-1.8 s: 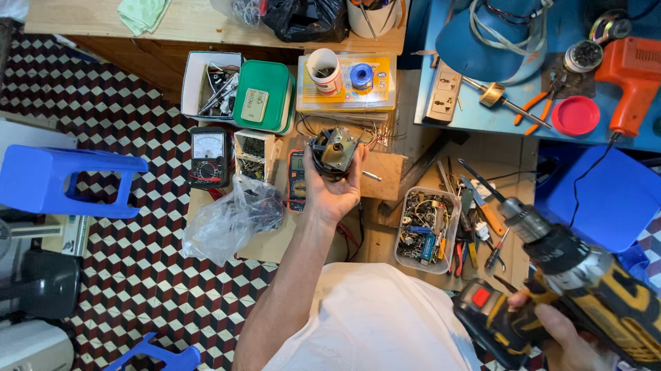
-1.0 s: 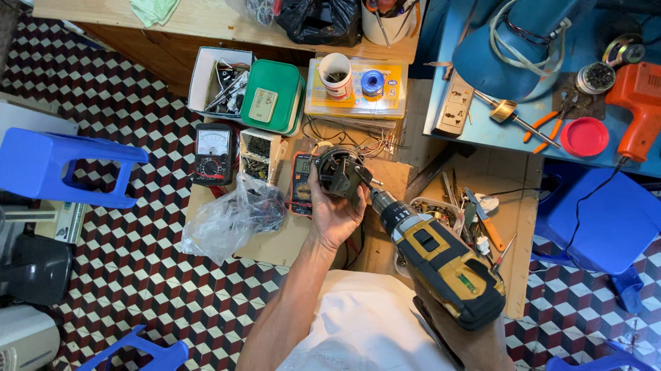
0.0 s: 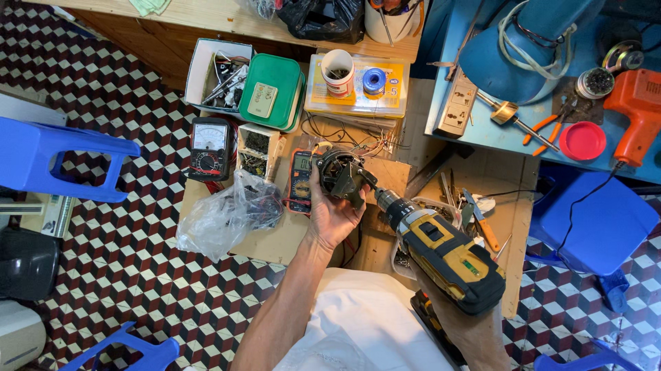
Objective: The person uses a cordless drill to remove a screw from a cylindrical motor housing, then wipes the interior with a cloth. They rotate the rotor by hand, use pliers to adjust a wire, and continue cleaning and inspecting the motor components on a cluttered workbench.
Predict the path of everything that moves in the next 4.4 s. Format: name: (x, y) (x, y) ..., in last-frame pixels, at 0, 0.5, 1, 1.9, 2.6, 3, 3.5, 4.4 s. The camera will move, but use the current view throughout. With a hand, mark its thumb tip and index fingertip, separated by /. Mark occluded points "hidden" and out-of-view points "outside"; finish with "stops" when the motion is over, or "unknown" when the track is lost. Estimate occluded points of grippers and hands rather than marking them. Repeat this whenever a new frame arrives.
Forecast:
yellow and black cordless drill: (444, 258) (447, 257) (449, 255) (453, 262) (446, 263) (445, 261) (455, 260) (460, 265)

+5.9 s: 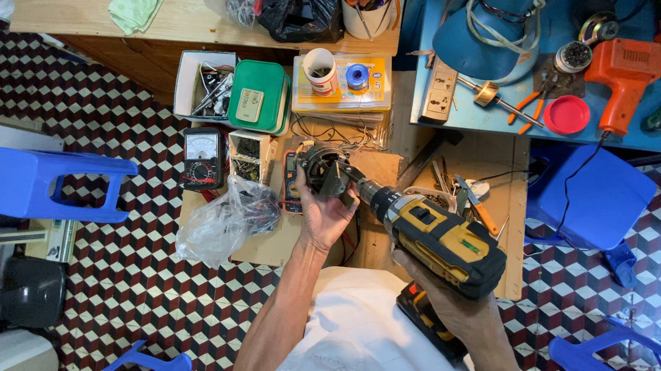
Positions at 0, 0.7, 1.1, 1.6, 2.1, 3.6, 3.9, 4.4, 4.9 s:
yellow and black cordless drill: (442, 243) (435, 242) (435, 248) (429, 250) (431, 249) (468, 255) (455, 240) (452, 250) (475, 274)
cylindrical electric motor: (325, 170) (325, 169) (328, 172) (328, 172) (330, 172) (318, 163) (325, 164) (333, 162) (338, 163)
dark metal bracket plate: (336, 182) (336, 181) (340, 184) (338, 184) (340, 182) (338, 164) (345, 166) (350, 165) (355, 166)
left hand: (297, 169)/(340, 169) (300, 168)/(338, 164) (303, 169)/(342, 169) (303, 170)/(343, 172) (306, 168)/(342, 168) (293, 161)/(336, 155) (300, 164)/(344, 157) (305, 158)/(350, 155) (309, 157)/(355, 157)
right hand: (406, 272)/(408, 248) (402, 271)/(402, 244) (407, 275)/(408, 247) (405, 278)/(402, 253) (403, 279)/(403, 255) (433, 268)/(435, 259) (420, 252)/(422, 243) (418, 268)/(426, 260) (436, 292)/(446, 273)

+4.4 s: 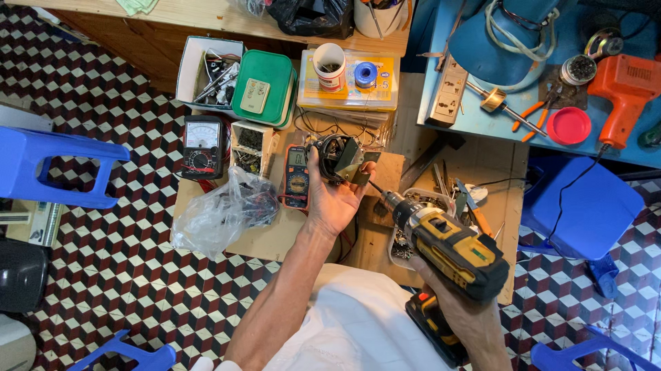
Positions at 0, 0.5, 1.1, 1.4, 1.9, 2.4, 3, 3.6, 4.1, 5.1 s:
yellow and black cordless drill: (452, 250) (474, 274) (468, 259) (464, 256) (464, 251) (469, 251) (459, 252) (462, 252) (462, 257) (475, 290)
right hand: (418, 267)/(426, 259) (436, 291)/(445, 273) (430, 276)/(433, 268) (428, 270)/(430, 263) (431, 267)/(435, 260) (427, 265)/(430, 267) (424, 270)/(428, 266) (426, 271)/(432, 264) (426, 276)/(433, 267) (433, 294)/(435, 282)

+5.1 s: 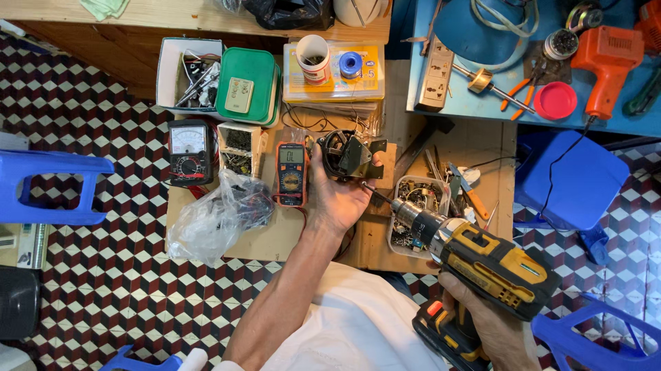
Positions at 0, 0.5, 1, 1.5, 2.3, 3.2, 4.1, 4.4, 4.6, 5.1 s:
yellow and black cordless drill: (483, 268) (499, 295) (507, 214) (475, 186) (488, 191) stops
cylindrical electric motor: (343, 155) (352, 151) (353, 174) (365, 183) (369, 195) (358, 199) (391, 213) (379, 219) (386, 224) (412, 223)
dark metal bracket plate: (360, 158) (370, 159) (366, 181) (379, 192) (384, 202) (376, 205) (417, 235) (446, 220) (427, 204) hidden
left hand: (314, 145)/(358, 147) (324, 144)/(367, 143) (327, 165)/(361, 162) (336, 180)/(377, 174) (340, 196)/(372, 185) (331, 198)/(366, 188) (374, 213)/(399, 208) (357, 218)/(390, 217) (360, 219)/(402, 219) (399, 224)/(423, 223)
right hand: (444, 277)/(444, 265) (460, 296)/(458, 284) (508, 202)/(496, 199) (469, 201)/(476, 202) (400, 200)/(406, 186) (434, 220)/(432, 216) (423, 242)/(426, 213) (441, 227)/(454, 209) (435, 210)/(450, 192) (422, 219)/(424, 223)

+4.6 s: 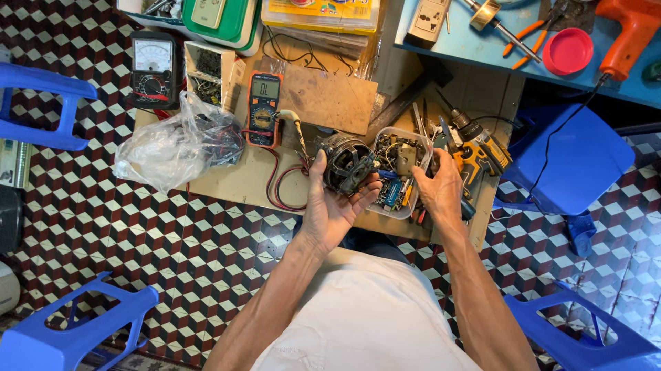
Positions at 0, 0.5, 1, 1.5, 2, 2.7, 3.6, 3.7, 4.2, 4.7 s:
cylindrical electric motor: (346, 165) (373, 166) (394, 162) (411, 170) (339, 139) (316, 116) (314, 105) (313, 106) (310, 106) (304, 107)
left hand: (315, 154)/(366, 164) (356, 164)/(389, 170) (372, 161)/(409, 169) (386, 177)/(431, 181) (323, 147)/(345, 135) (277, 109)/(333, 113) (282, 91)/(341, 113) (281, 92)/(340, 116) (270, 128)/(311, 151) (308, 133)/(281, 67)
right hand: (413, 165)/(433, 147) (398, 173)/(398, 177) (419, 176)/(416, 176) (421, 186)/(400, 178) (384, 195)/(378, 195) (354, 151)/(370, 126) (353, 184)/(370, 171) (351, 185)/(368, 172) (367, 173)/(381, 158) (371, 168)/(382, 154)

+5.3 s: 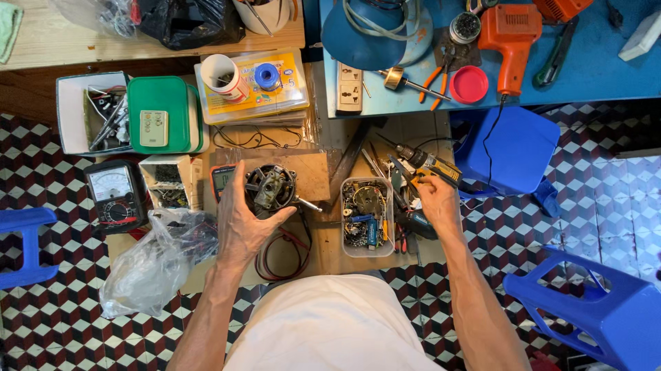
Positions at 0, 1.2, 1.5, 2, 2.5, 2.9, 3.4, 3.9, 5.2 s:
yellow and black cordless drill: (429, 173) (436, 169) (487, 220) (454, 192) (443, 182) (420, 177) stops
cylindrical electric motor: (270, 190) (254, 193) (254, 193) (254, 193) (254, 193) (254, 193) (291, 179) stops
white wiping tissue: hidden (406, 155) (408, 151) (411, 142) (379, 136) (344, 187) (300, 190) (267, 173) (263, 149)
torn white tissue scrap: hidden hidden hidden hidden (402, 154) (381, 149) stops
left hand: (293, 213)/(239, 161) (395, 160)/(395, 160) (404, 161)/(407, 159) (398, 144)/(397, 138) (372, 135)/(367, 130) (352, 196)/(341, 181) (292, 215)/(233, 161) (281, 208)/(238, 163) (279, 206)/(239, 162)
right hand: (423, 184)/(426, 179) (423, 195)/(430, 193) (456, 234)/(462, 236) (435, 216)/(445, 219) (431, 201)/(445, 201) (352, 183)/(336, 169) (292, 172)/(296, 165) (270, 175)/(275, 161) (273, 168)/(277, 158)

